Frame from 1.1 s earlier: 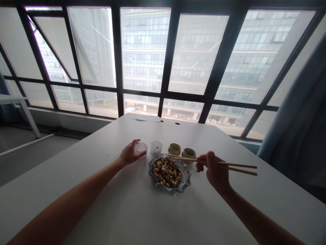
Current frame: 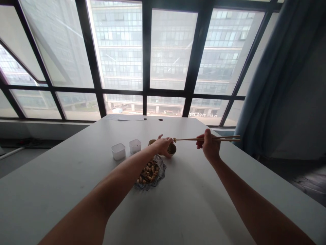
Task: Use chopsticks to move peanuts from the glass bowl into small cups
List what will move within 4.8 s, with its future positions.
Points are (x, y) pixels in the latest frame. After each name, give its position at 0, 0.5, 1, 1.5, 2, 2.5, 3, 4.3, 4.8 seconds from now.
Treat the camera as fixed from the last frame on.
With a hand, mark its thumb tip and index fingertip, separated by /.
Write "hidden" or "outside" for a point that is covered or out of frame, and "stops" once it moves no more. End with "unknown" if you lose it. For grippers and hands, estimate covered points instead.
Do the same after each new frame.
pair of wooden chopsticks: (208, 139) (198, 141) (173, 157) (170, 154) (167, 162) (166, 163) (175, 150) (172, 161) (168, 167)
left hand: (171, 158)/(174, 143) (171, 157)/(171, 143) (159, 145)/(158, 137) (119, 146)/(117, 143) (120, 153)/(117, 144) (120, 153)/(117, 144) (119, 153)/(117, 144) stops
right hand: (207, 128)/(198, 139) (194, 133)/(189, 142) (165, 146)/(169, 161) (165, 146)/(163, 155) (156, 158)/(157, 166) (154, 159)/(157, 170) (174, 138)/(172, 149) (162, 152)/(161, 160) (156, 161)/(157, 170)

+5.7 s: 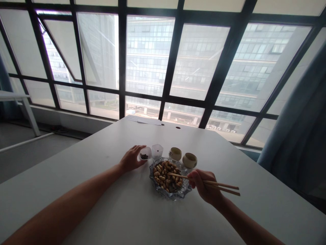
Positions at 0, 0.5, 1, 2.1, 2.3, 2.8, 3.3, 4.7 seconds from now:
pair of wooden chopsticks: (204, 182) (203, 181) (203, 182) (203, 169) stops
left hand: (145, 159)/(146, 147) (145, 159)/(146, 147) (145, 158)/(146, 146) (145, 159)/(145, 146) (145, 159)/(145, 146) (146, 159)/(145, 147) (145, 159)/(145, 146) (142, 155)/(139, 144)
right hand: (193, 173)/(190, 183) (192, 173)/(189, 183) (191, 173)/(189, 184) (203, 157)/(195, 168) (204, 156)/(198, 165) (206, 157)/(197, 166) (202, 160)/(194, 170) (202, 158)/(196, 168)

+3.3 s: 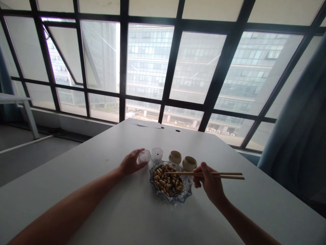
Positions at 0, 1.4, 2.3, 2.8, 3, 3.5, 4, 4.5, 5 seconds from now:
pair of wooden chopsticks: (204, 174) (204, 173) (206, 163) (199, 158) (198, 173) (202, 167) (196, 173) (199, 170) (195, 174)
translucent plastic cup: (144, 157) (140, 154) (138, 150) (138, 150) (138, 150) (142, 154) stops
left hand: (146, 162)/(146, 150) (142, 159)/(139, 147) (159, 157)/(165, 144) (160, 157)/(164, 144) (161, 157)/(162, 146) (147, 155)/(144, 148) (144, 159)/(141, 149) stops
right hand: (202, 163)/(195, 173) (202, 161)/(196, 172) (204, 152)/(194, 160) (193, 148)/(187, 158) (190, 161)/(192, 177) (197, 157)/(192, 167) (185, 165)/(186, 176) (190, 164)/(191, 175) (187, 167)/(187, 178)

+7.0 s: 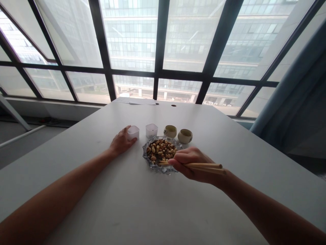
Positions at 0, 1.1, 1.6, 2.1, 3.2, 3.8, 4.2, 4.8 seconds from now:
pair of wooden chopsticks: (193, 166) (211, 131) (211, 135) (154, 133) (185, 144) (187, 140) (181, 144) (182, 146)
right hand: (169, 163)/(188, 170) (205, 119)/(197, 130) (201, 125)/(193, 133) (142, 133)/(145, 138) (174, 140)/(178, 151) (176, 134)/(178, 146) (170, 137)/(172, 149) (167, 143)/(170, 154)

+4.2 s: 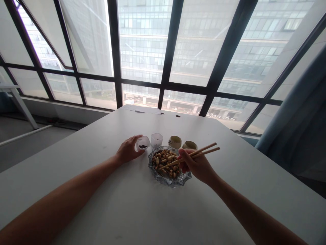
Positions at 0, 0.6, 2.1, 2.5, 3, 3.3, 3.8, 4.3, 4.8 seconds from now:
pair of wooden chopsticks: (190, 157) (191, 159) (211, 147) (208, 144) (211, 143) (212, 143) (202, 145) (205, 146) (201, 149)
translucent plastic cup: (143, 144) (142, 144) (141, 142) (139, 141) (138, 137) stops
left hand: (143, 150)/(142, 136) (143, 150)/(142, 136) (142, 149)/(140, 135) (141, 147)/(139, 134) (151, 140)/(146, 126) (161, 142)/(159, 128) (159, 143)/(165, 127) (160, 143)/(159, 129) (150, 139)/(146, 129)
right hand: (179, 149)/(180, 162) (176, 155)/(178, 166) (199, 136)/(195, 145) (203, 134)/(197, 142) (206, 132)/(201, 141) (208, 132)/(201, 141) (191, 134)/(187, 143) (197, 134)/(193, 151) (193, 140)/(191, 152)

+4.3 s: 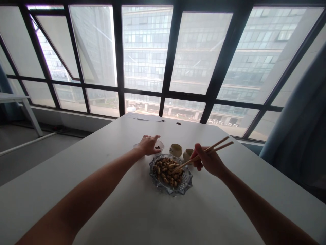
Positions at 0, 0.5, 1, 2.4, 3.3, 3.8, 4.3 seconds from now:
pair of wooden chopsticks: (203, 155) (200, 158) (196, 160) (217, 185) (213, 216) (213, 213) (213, 212)
translucent plastic cup: (137, 146) (137, 146) (142, 149) (141, 151) (145, 151) stops
left hand: (161, 151)/(160, 137) (151, 148)/(147, 138) (145, 151)/(140, 141) (145, 153)/(142, 142) stops
right hand: (195, 144)/(192, 160) (191, 149)/(190, 161) (184, 156)/(186, 165) (215, 173)/(205, 180) (195, 199)/(190, 199) (196, 198)/(191, 197) (196, 197)/(192, 195)

